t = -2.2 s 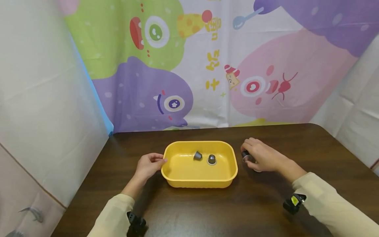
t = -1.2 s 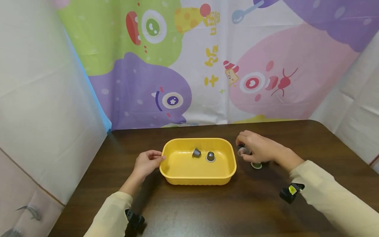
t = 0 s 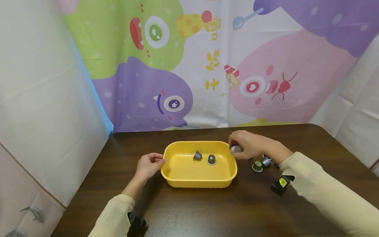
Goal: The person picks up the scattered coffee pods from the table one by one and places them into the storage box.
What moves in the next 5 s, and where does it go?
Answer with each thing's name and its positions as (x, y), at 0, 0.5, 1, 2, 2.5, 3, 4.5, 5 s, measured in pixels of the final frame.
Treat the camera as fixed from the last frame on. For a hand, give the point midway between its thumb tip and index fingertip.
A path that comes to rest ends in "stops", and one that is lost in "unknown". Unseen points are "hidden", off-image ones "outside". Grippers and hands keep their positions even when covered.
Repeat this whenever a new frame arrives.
dark coffee pod with silver lid: (236, 149) (228, 147) (221, 145) (209, 146) (205, 157) stops
right hand: (228, 149) (223, 147) (216, 146) (206, 146) (206, 147) (211, 148) (232, 155) (242, 157)

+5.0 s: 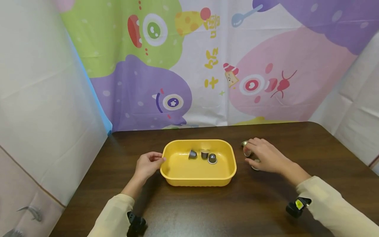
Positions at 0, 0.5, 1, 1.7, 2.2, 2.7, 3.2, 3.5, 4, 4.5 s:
olive green coffee pod: (255, 167) (255, 167) (257, 164) (249, 167) (247, 166) (247, 164) (247, 161) (246, 158) (245, 158) (245, 155)
right hand: (241, 155) (248, 159) (250, 162) (243, 165) (241, 165) (241, 163) (240, 159) (240, 157) (239, 157) (238, 153)

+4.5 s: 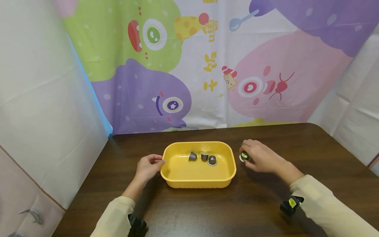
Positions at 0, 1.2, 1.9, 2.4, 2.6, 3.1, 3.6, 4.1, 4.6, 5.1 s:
olive green coffee pod: (244, 156) (239, 149) (232, 148) (227, 148) (225, 149) (224, 148) (222, 149) (215, 146) (212, 145) (216, 156)
right hand: (238, 155) (233, 148) (226, 148) (221, 149) (219, 150) (217, 149) (216, 151) (211, 148) stops

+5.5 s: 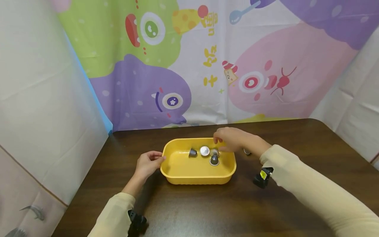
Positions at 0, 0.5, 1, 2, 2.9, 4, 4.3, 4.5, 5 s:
black coffee pod: (265, 161) (265, 161) (265, 161) hidden (265, 158) (261, 155) (259, 153) (257, 153) (252, 154)
right hand: (215, 145) (224, 145) (235, 147) (253, 152) (257, 158) (252, 153) (250, 152) (249, 152) (244, 153)

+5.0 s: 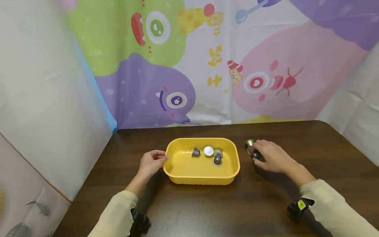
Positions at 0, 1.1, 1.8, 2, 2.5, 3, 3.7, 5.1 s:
black coffee pod: (256, 155) (251, 153) (247, 146) (245, 144) (240, 143) (235, 142) (228, 141) (210, 141)
right hand: (248, 154) (242, 152) (239, 146) (237, 145) (231, 144) (228, 143) (221, 143) (205, 144)

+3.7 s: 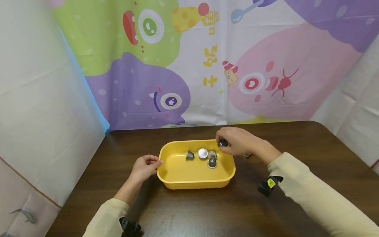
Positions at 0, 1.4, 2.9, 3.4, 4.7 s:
black coffee pod: (223, 143) (205, 143) (199, 178) stops
right hand: (216, 144) (200, 146) (204, 150) (214, 152) (250, 150)

